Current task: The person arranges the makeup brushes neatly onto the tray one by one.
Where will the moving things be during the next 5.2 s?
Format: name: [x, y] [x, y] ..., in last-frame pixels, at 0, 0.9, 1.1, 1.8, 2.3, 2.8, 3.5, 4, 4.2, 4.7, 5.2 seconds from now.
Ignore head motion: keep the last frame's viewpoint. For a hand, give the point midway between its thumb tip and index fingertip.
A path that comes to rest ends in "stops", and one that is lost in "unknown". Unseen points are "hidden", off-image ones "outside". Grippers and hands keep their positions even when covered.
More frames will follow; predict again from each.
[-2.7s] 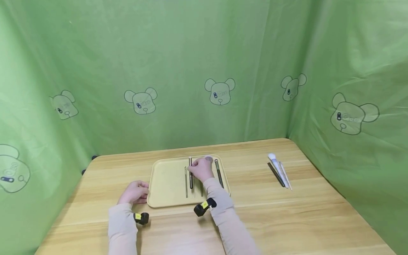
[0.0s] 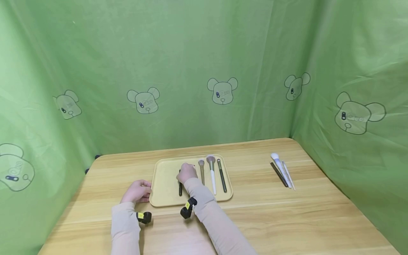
right hand: [191, 175] [192, 175] [192, 175] [194, 173] [198, 172] [210, 166] [242, 156] [265, 155] [270, 156] [282, 166] [286, 170]

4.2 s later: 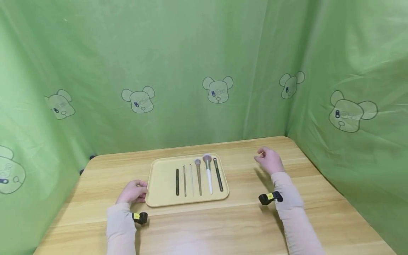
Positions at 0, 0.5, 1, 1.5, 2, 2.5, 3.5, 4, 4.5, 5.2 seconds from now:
slim dark brown makeup brush: [272, 171] [272, 171] [272, 171] [270, 169] [269, 171] [268, 170] [259, 163] [247, 163] [234, 164] [206, 167]
right hand: [266, 154] [277, 164] [282, 168] [282, 169] [280, 168] [276, 168] [267, 161] [257, 160] [244, 161] [218, 165]

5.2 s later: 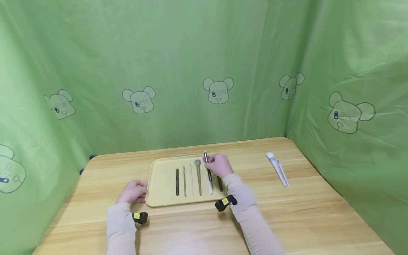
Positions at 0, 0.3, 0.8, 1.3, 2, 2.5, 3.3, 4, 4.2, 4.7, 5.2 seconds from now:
slim dark brown makeup brush: [208, 166] [197, 169] [180, 175] [171, 178] [170, 181] [168, 181] stops
right hand: [218, 165] [206, 168] [190, 173] [182, 176] stops

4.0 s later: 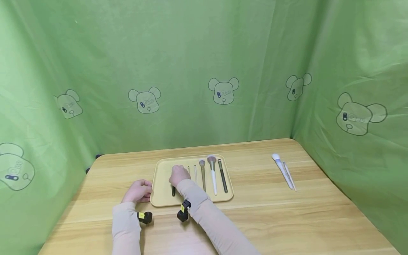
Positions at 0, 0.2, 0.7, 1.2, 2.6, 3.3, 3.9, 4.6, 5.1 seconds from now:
right hand: [184, 178] [184, 177] [184, 178] [185, 178] [192, 171] [219, 165] [240, 162] [266, 159] [283, 161]

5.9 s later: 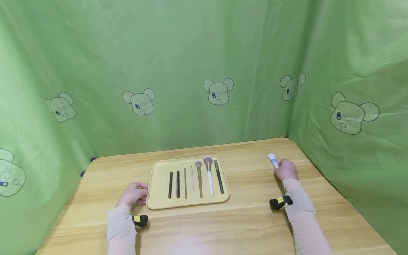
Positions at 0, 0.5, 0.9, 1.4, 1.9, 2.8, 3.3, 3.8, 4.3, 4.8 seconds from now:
large pale lavender makeup brush: [277, 168] [277, 168] [277, 168] [278, 167] [275, 162] [256, 160] [236, 162] [215, 164] [194, 167] [173, 171]
right hand: [286, 168] [287, 169] [286, 169] [286, 167] [282, 163] [265, 160] [247, 161] [228, 162] [206, 166] [186, 171]

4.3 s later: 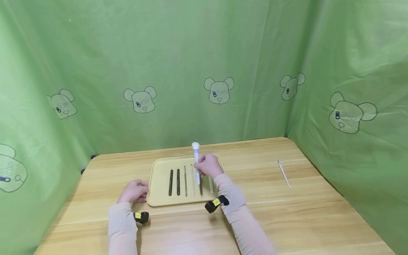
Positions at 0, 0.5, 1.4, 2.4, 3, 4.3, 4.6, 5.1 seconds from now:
large pale lavender makeup brush: [197, 164] [176, 168] [164, 175] [163, 178] stops
right hand: [207, 164] [186, 169] [173, 175] [172, 176] [172, 176] [173, 176] [174, 174] [179, 172]

